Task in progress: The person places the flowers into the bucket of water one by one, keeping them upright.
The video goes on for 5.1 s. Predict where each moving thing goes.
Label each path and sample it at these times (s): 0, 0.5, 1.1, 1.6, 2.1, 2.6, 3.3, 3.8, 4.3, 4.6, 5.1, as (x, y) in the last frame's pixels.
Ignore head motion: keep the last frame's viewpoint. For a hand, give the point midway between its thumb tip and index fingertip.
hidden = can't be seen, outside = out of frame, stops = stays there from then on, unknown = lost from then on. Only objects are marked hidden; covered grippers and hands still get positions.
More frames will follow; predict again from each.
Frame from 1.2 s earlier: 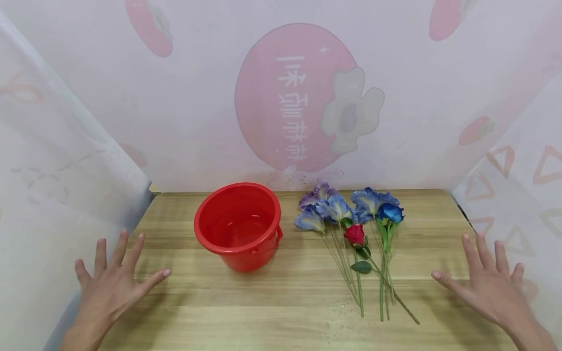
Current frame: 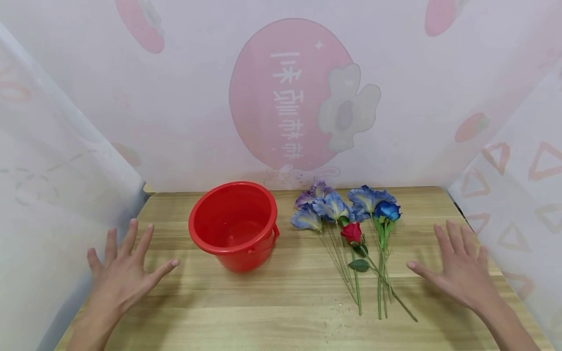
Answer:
blue iris flower: (367, 202) (367, 202) (367, 202) (367, 202) (367, 202) (367, 202) (367, 202) (370, 184) (365, 162) (358, 151) (338, 130)
right hand: (411, 240) (391, 235) (374, 230) (370, 231) (368, 233) (365, 232) (362, 233) (363, 219) (356, 204) (347, 194) (325, 178)

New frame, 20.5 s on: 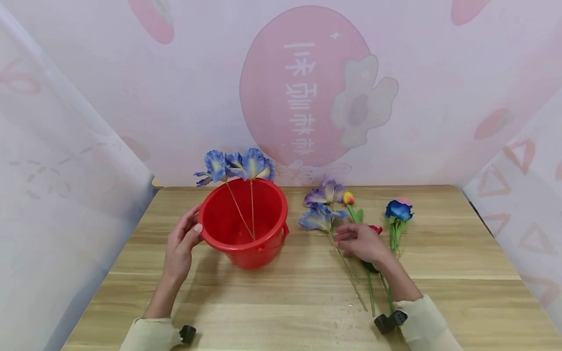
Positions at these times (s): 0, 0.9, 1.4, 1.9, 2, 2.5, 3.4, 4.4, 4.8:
blue iris flower: (322, 219) (323, 208) (330, 195) (330, 171) (329, 165) (322, 137) (289, 115) (271, 143) (271, 163)
right hand: (324, 237) (324, 236) (326, 226) (321, 204) (319, 199) (308, 174) (270, 153) (259, 176) (262, 184)

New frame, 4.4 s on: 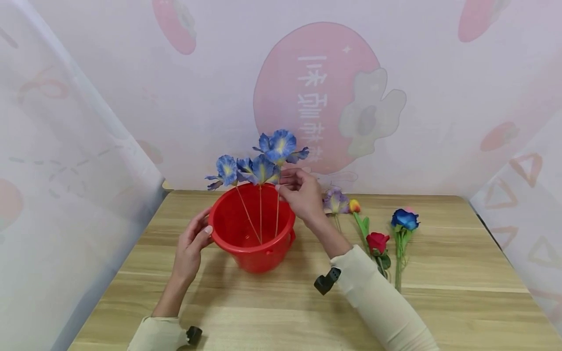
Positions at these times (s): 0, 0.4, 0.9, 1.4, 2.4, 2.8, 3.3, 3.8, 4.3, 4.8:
blue iris flower: (281, 149) (281, 168) (287, 172) (291, 176) stops
purple iris flower: (335, 203) (335, 203) (335, 203) (335, 203) (335, 203) (335, 203) (335, 203) (335, 203) (330, 201) (331, 192)
right hand: (269, 180) (271, 188) (278, 191) (285, 196) (327, 200) (335, 205) (334, 217) (331, 225) (327, 229) (330, 222)

